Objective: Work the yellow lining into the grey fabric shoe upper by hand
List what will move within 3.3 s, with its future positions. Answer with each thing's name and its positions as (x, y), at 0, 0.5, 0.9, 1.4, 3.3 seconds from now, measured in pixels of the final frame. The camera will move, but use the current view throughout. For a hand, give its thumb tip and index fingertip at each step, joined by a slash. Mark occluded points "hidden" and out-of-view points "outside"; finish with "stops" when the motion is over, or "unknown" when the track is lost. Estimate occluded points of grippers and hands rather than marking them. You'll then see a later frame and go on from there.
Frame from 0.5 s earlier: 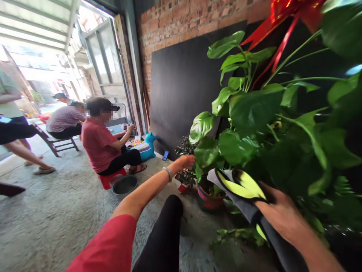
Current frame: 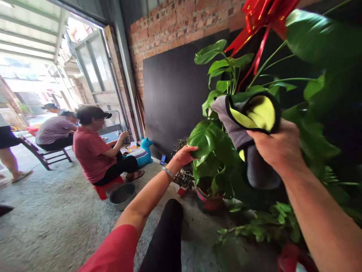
grey and yellow cloth: (251, 136) (238, 139) (261, 190) (339, 209) (237, 233)
left hand: (198, 149)/(197, 145) (204, 156)/(204, 153) (208, 180)/(210, 178) (230, 189)/(232, 188) (200, 184)/(201, 179)
right hand: (244, 130)/(245, 119) (244, 135)/(238, 124) (253, 174)/(249, 164) (329, 186)/(348, 189) (237, 218)/(236, 217)

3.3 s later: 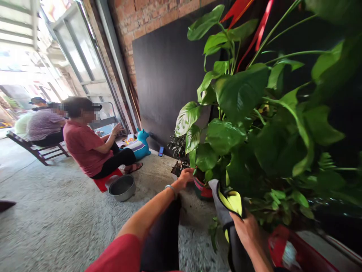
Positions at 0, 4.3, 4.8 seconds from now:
grey and yellow cloth: (231, 219) (236, 236) (263, 215)
left hand: (196, 174)/(197, 169) (220, 195)/(232, 203) (288, 215)/(286, 208)
right hand: (232, 206)/(230, 204) (236, 226)/(238, 225) unknown

